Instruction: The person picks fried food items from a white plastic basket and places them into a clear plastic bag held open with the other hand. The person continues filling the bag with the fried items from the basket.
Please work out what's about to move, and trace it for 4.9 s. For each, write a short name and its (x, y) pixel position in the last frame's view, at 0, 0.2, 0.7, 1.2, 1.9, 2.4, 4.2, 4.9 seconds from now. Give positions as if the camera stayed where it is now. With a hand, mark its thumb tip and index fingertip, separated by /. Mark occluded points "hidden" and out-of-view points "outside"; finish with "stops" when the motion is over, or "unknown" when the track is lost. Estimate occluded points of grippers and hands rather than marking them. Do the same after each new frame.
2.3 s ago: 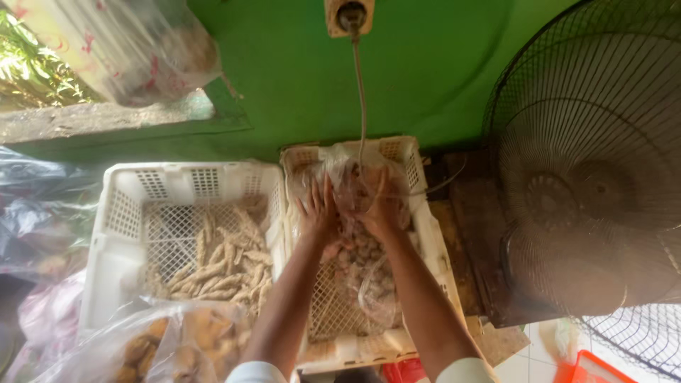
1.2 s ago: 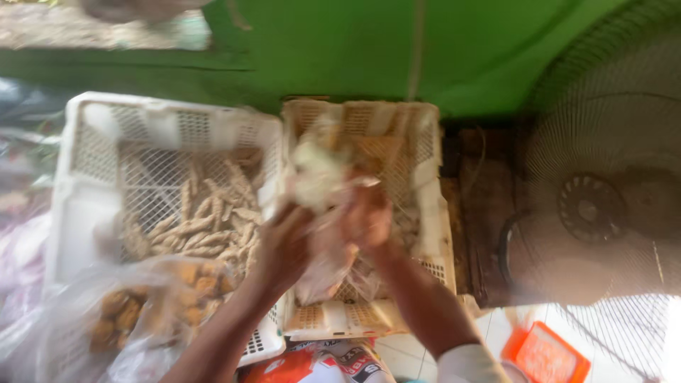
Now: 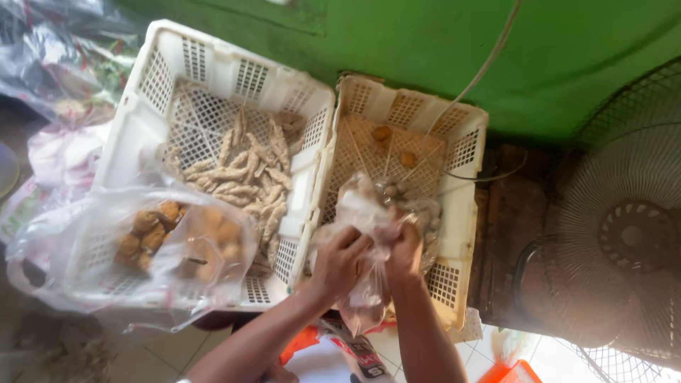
clear plastic bag of fried tofu: (170, 247) (170, 247) (170, 247) (170, 247) (161, 245) (188, 242) (228, 258) (204, 248)
crumpled plastic bag of fried snacks: (362, 250) (362, 252) (372, 264) (360, 259) (364, 241) stops
loose fried tofu piece: (381, 134) (381, 134) (381, 134) (381, 134) (291, 180) (179, 237) hidden hidden
loose fried tofu piece: (408, 160) (408, 160) (408, 160) hidden hidden (211, 231) hidden hidden
left hand: (369, 255)/(369, 246) (382, 261)/(383, 257) (356, 274)/(349, 236) (356, 285)/(361, 244) (187, 300)/(176, 277) (128, 247)/(127, 249) (168, 293)/(172, 273) (119, 259)/(153, 239)
right hand: (401, 221)/(390, 221) (400, 226)/(393, 225) (364, 254)/(357, 238) (369, 147)/(392, 132) (349, 131)/(346, 136) (199, 247)/(187, 219) (376, 141)/(383, 132) (190, 306)/(200, 268)

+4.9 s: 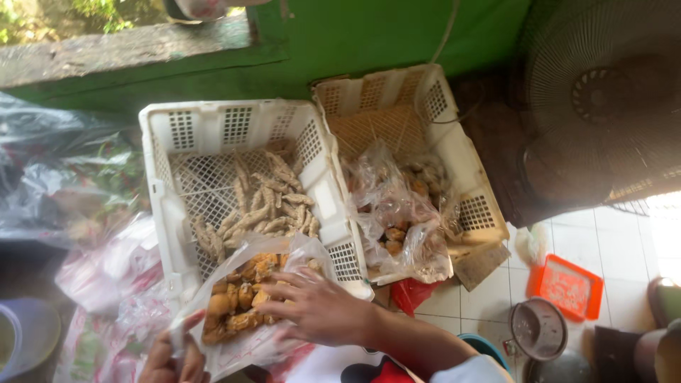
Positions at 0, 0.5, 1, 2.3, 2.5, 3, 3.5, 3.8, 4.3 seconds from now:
clear plastic bag of fried tofu: (250, 298) (250, 290) (237, 292) (239, 285) (244, 284) (243, 289) (237, 294) (244, 294) (260, 279)
crumpled plastic bag of fried snacks: (392, 218) (392, 218) (379, 218) (384, 214) (374, 209) (374, 212) (362, 220) (377, 213) (391, 210)
left hand: (179, 348)/(199, 315) (267, 327)/(268, 305) (292, 338)/(282, 321) (269, 313)/(263, 301) (277, 311)/(273, 294) (266, 308)/(264, 286) (237, 299)/(230, 284) (262, 311)/(258, 296) (256, 271)/(260, 252)
right hand: (277, 346)/(265, 311) (321, 336)/(314, 334) (412, 245)/(394, 233) (404, 233)/(393, 200) (368, 206)/(352, 173) (380, 158)/(382, 152) (354, 166)/(355, 130) (382, 156)/(394, 134) (423, 159)/(424, 150)

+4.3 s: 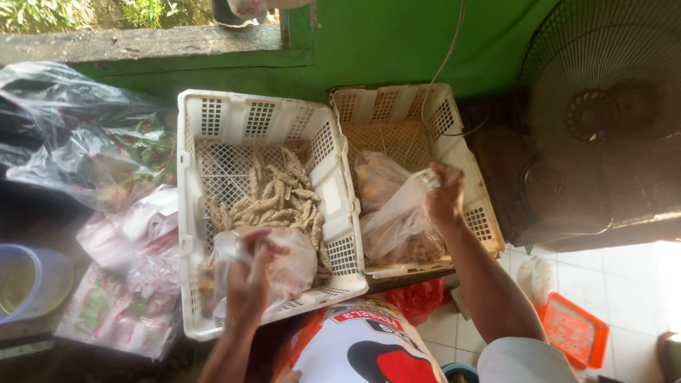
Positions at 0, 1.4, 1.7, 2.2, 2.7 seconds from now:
clear plastic bag of fried tofu: (264, 271) (529, 365) (485, 341) (458, 347) (486, 347)
crumpled plastic bag of fried snacks: (396, 218) outside outside outside outside
left hand: (263, 254)/(268, 237) outside outside outside outside
right hand: (430, 172)/(431, 163) outside outside outside outside

